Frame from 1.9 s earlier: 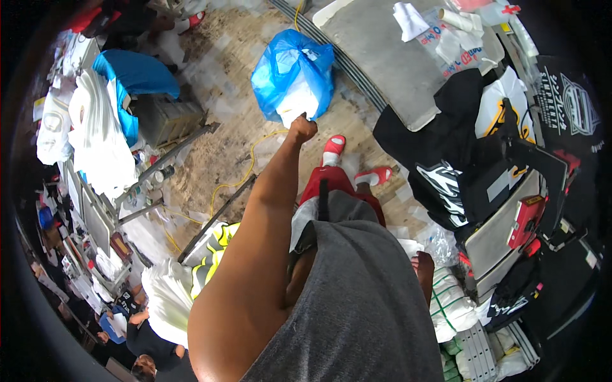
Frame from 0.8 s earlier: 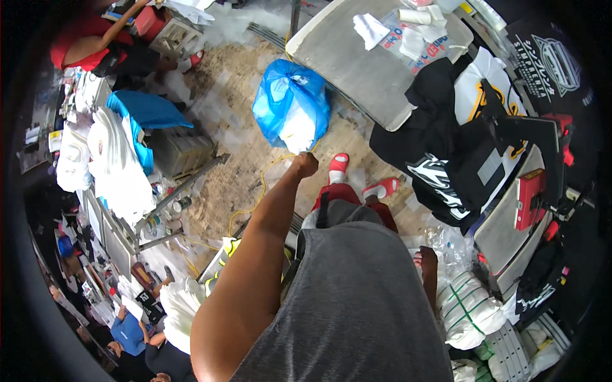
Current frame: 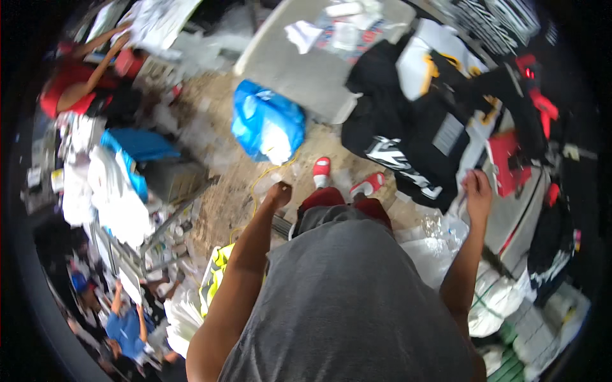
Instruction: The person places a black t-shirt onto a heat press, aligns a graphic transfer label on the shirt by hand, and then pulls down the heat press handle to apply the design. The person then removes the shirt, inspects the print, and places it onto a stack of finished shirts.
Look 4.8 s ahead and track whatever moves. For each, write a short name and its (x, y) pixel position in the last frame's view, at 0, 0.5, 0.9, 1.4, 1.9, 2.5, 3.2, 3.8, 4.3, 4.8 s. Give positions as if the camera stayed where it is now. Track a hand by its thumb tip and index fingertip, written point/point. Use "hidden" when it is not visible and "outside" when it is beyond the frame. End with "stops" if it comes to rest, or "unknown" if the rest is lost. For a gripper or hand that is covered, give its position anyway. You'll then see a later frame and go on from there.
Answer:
red and black heat press swing head: (510, 162) (510, 162) (510, 162) (515, 165) (481, 163) (438, 133) (441, 123) hidden hidden (438, 131)
left hand: (291, 186)/(289, 189) (287, 194)/(290, 194) (297, 184)/(300, 184) (285, 187)/(288, 186) (283, 190)/(282, 193) (291, 166)/(292, 163) (275, 208)/(276, 208) (262, 196)/(264, 196) (265, 192)/(268, 192) (272, 167)/(272, 168)
right hand: (468, 172)/(466, 172) (451, 138)/(454, 134) (447, 133)/(450, 132) (567, 121)/(572, 112) (581, 135)/(578, 137) (413, 170)/(427, 143) (428, 157)/(439, 133) (412, 142)/(418, 115) (412, 143)/(419, 115) (408, 158)/(430, 142)

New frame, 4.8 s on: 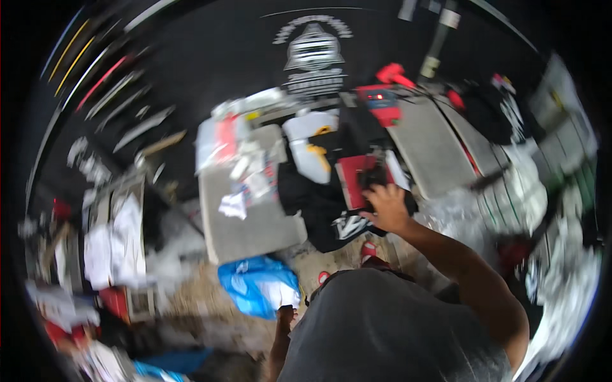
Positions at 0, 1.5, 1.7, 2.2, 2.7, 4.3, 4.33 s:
black t-shirt with white BAD print: (323, 208) (353, 197) (355, 197) (361, 200) (414, 234) (504, 143) (496, 142)
red and black heat press swing head: (365, 180) (406, 121) (397, 106) stops
left hand: (295, 305)/(296, 306) (325, 185)/(324, 185) (333, 177)/(339, 183) (340, 197)/(337, 188) (398, 252)/(397, 244) (461, 123)/(454, 118) (451, 124)/(444, 119)
right hand: (366, 213)/(367, 191) (393, 75)/(389, 70) (400, 141)/(394, 123) (386, 184)/(386, 174) (452, 232)/(454, 223) (520, 130)/(517, 136) (513, 129)/(510, 134)

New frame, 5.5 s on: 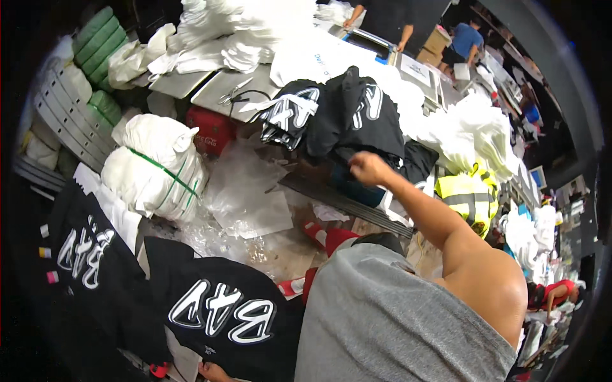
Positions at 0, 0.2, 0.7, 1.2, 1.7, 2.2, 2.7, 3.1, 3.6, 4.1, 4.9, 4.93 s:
black t-shirt with white BAD print: (359, 115) (359, 115) (349, 64) (349, 104) (352, 105) (372, 95) (335, 123) (340, 124) (343, 119) (372, 111) (343, 140) (342, 141)
left hand: (203, 356)/(199, 356) (197, 346)/(192, 346) (239, 187)/(234, 185) (274, 144)/(263, 139) (283, 124)/(275, 122) (299, 116)/(298, 112) (273, 110)/(274, 105) (280, 104)/(278, 99) (286, 103)/(281, 100) (291, 86)/(289, 87) (289, 234)/(288, 233) (294, 238)/(293, 237)
right hand: (354, 166)/(353, 160) (357, 107)/(357, 91) (372, 14)/(368, 13) (390, 139)/(391, 113) (414, 113)/(412, 108) (427, 68)/(426, 66) (409, 191)/(402, 197) (399, 225)/(388, 233) (390, 161)/(396, 146) (432, 119)/(429, 115) (387, 103)/(389, 97) (387, 102)/(390, 98)

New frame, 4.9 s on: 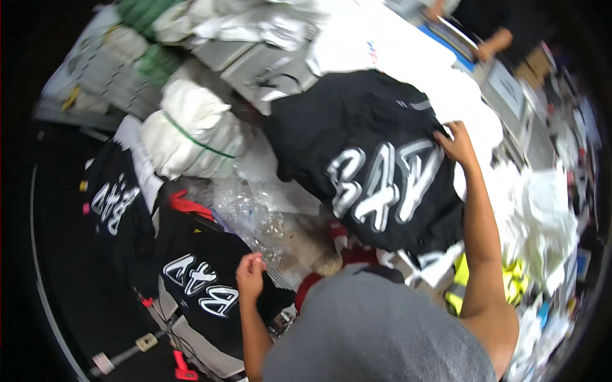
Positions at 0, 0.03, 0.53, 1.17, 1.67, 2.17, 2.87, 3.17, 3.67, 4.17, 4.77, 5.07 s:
black t-shirt with white BAD print: (368, 162) (366, 163) (344, 239) (294, 319) (287, 313) (282, 309) (319, 375) (316, 363) (346, 353) (355, 372) (326, 377) (355, 367)
left hand: (258, 256)/(260, 254) (262, 260)/(264, 258) (325, 317)/(313, 307) (266, 337)/(261, 333) (275, 361)/(273, 355) (323, 345)/(313, 345) outside outside (398, 377)/(398, 373) (400, 374)/(397, 374) outside outside
right hand: (435, 133)/(442, 125) (436, 133)/(444, 126) (351, 310)/(345, 297) (256, 353)/(252, 338) (288, 295)/(286, 284) (239, 306)/(233, 304) (293, 333)/(285, 339) (284, 322)/(275, 337) (339, 307)/(332, 311) outside/(310, 381) (280, 379)/(270, 367) (338, 339)/(328, 341)

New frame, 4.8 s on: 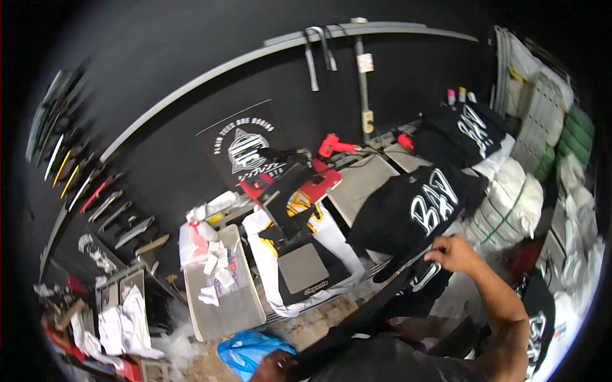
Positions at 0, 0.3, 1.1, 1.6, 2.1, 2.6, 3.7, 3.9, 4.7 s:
black t-shirt with white BAD print: (382, 301) (351, 330) (351, 335) (314, 331) (295, 301) (293, 253) (301, 291) (301, 290) (284, 256)
left hand: (290, 360)/(289, 358) (256, 348)/(253, 347) (211, 347)/(209, 345) (243, 353)/(242, 351) (219, 346)/(220, 340) (251, 291)/(252, 278) (258, 294)/(259, 290) (256, 287)/(257, 284) (252, 280)/(252, 277)
right hand: (425, 257)/(436, 252) (415, 319)/(414, 309) (414, 310)/(408, 303) (427, 262)/(425, 257) (427, 253)/(426, 248) (357, 236)/(350, 228) (353, 251)/(352, 249) (349, 244)/(349, 242) (344, 235)/(343, 233)

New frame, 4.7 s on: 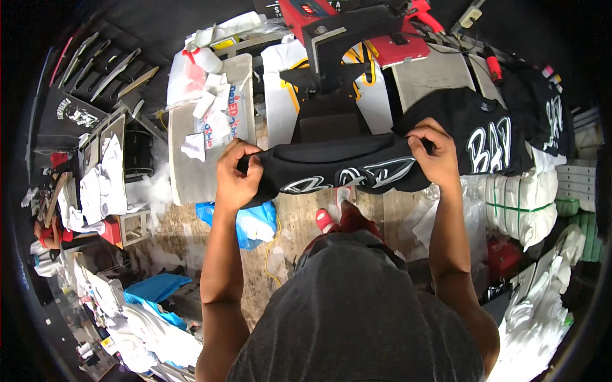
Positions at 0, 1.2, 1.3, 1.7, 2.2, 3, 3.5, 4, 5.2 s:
black t-shirt with white BAD print: (337, 167) (322, 135) (327, 135) (332, 166) (311, 181) stops
left hand: (254, 157)/(255, 151) (283, 133)/(283, 126) (289, 146)/(291, 129) (305, 195)/(310, 184) (288, 237)/(286, 225) (284, 252)/(286, 249) (299, 282)/(302, 279) (320, 288)/(323, 287) (272, 247)/(274, 243)
right hand: (411, 138)/(411, 134) (372, 122)/(371, 111) (371, 141)/(363, 120) (368, 189)/(365, 172) (399, 245)/(400, 242) (388, 219)/(389, 218) (222, 118)/(229, 108) (223, 120)/(232, 102) (448, 126)/(448, 122)

